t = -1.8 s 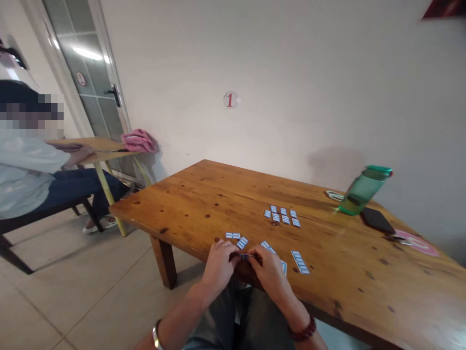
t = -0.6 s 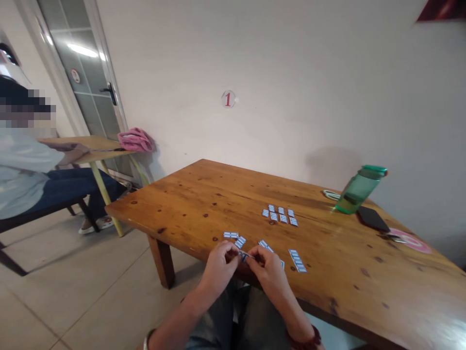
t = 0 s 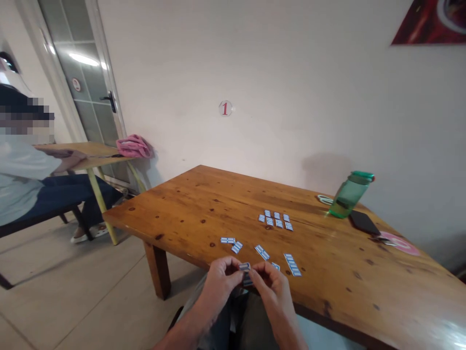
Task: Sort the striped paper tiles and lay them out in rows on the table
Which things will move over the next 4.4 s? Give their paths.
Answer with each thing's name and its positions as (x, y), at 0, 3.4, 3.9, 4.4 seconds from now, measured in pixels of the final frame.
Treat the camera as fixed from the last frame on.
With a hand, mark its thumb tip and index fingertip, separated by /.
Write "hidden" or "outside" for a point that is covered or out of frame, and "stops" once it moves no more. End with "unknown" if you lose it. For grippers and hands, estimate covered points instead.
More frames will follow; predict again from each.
small stack of striped paper tiles: (246, 273) (264, 228) stops
right hand: (248, 268)/(248, 275) (265, 226)/(269, 225) (283, 224)/(285, 232) (309, 271)/(309, 277)

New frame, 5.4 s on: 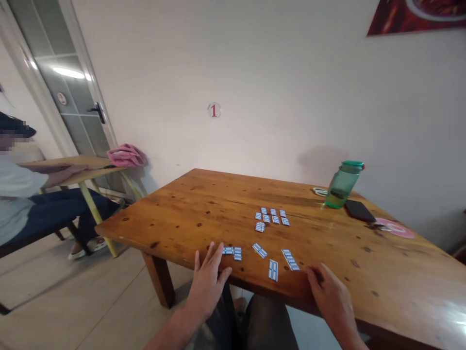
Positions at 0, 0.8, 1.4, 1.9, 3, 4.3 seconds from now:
wide blue-striped paper strip: (274, 270) (274, 270) (247, 303) (228, 309) (232, 310) hidden
narrow blue-striped paper strip: (259, 250) (259, 250) (259, 250) (258, 250) (257, 272) (233, 297)
left hand: (224, 267)/(224, 246) (235, 282)/(240, 288) (243, 298)/(243, 307) (231, 297)/(235, 304) (228, 309)/(231, 307) (240, 305)/(242, 306)
right hand: (308, 268)/(307, 273) (275, 291)/(277, 270) (252, 317)/(245, 310) (260, 264)/(261, 249) (262, 291)/(261, 272) (242, 316)/(236, 304)

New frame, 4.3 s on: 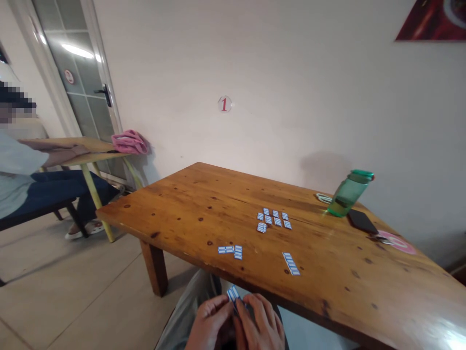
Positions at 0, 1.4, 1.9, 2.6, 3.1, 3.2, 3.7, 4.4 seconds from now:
wide blue-striped paper strip: hidden (241, 326) (243, 329) (243, 326) (243, 323) (243, 321) (236, 307) (230, 301)
narrow blue-striped paper strip: (233, 295) (245, 326) (245, 327) hidden hidden hidden hidden hidden
short blue-striped paper piece: (238, 252) (238, 252) (238, 252) (238, 252) (238, 252) (238, 252) (238, 252) (250, 276)
left hand: (242, 304)/(242, 305) (245, 313)/(239, 314) (250, 315)/(251, 328) (251, 321)/(249, 319) (256, 329)/(246, 323) (255, 327)/(247, 324) (243, 305)/(241, 307) (237, 297)/(238, 300)
right hand: (240, 314)/(235, 301) (250, 317)/(245, 315) (248, 312)/(248, 311) (248, 308)/(247, 319) (244, 310)/(248, 330) (244, 308)/(247, 328) (241, 269)/(240, 250) (259, 285)/(252, 277)

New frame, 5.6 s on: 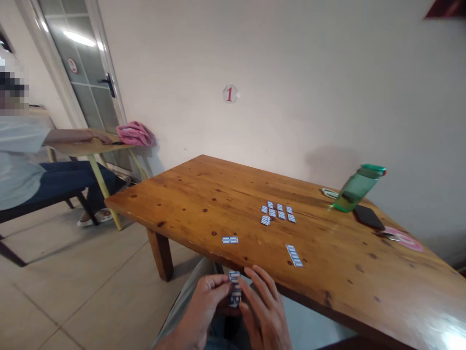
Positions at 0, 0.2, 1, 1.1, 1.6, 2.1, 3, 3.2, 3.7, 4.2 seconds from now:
short blue-striped paper piece: (234, 279) (230, 272) (225, 266) (226, 267) hidden hidden hidden hidden hidden hidden
two-tile blue-striped paper strip: (230, 240) (230, 240) (244, 265) (246, 267) (232, 276) (232, 277) hidden hidden hidden hidden
long blue-striped paper strip: (294, 256) (294, 256) (294, 256) (294, 256) (294, 256) (294, 256) (294, 256) (294, 256) (295, 256) (281, 262)
left hand: (241, 280)/(244, 284) (235, 274)/(238, 275) (230, 269)/(232, 269) (231, 270)/(232, 270) (235, 276)/(238, 277) (238, 278)/(244, 279) (239, 285)/(245, 285) stops
right hand: (245, 297)/(240, 277) (245, 264)/(246, 245) (255, 277)/(246, 263) (255, 275)/(248, 265) (240, 277)/(236, 284) (237, 281)/(235, 285) (241, 287)/(235, 273) (243, 287)/(237, 275) (289, 278)/(291, 261) (281, 286)/(284, 266)

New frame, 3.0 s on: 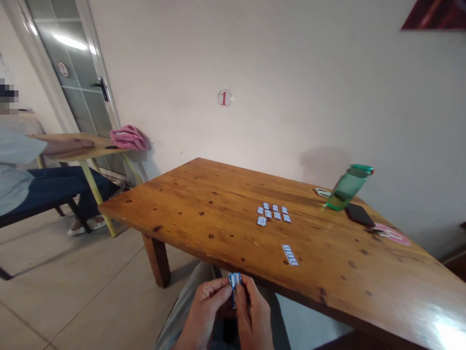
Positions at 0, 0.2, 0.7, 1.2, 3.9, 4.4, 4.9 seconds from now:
long blue-striped paper strip: (290, 255) (290, 255) (291, 255) (278, 262) hidden (234, 289) (249, 273)
right hand: (239, 288)/(232, 275) (241, 289)/(234, 276) (286, 277)/(287, 260) (278, 286)/(281, 266) unknown

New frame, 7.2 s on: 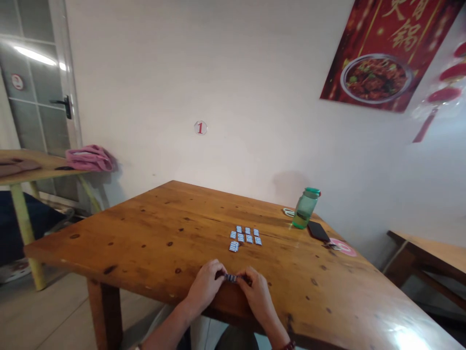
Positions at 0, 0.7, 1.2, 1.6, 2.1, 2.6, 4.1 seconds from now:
long blue-striped paper strip: (232, 278) (232, 278) (231, 279) (230, 279) (232, 280) (232, 284) (244, 261)
left hand: (220, 277)/(227, 279) (223, 276)/(226, 278) (222, 277)/(227, 280) (221, 277)/(226, 280) (225, 273)/(226, 277) (225, 276)/(226, 279) (229, 254)/(233, 244)
right hand: (238, 277)/(235, 282) (238, 278)/(234, 282) (237, 279)/(234, 281) (238, 278)/(235, 282) (235, 280)/(235, 286) (234, 279)/(234, 285) (246, 258)/(247, 259)

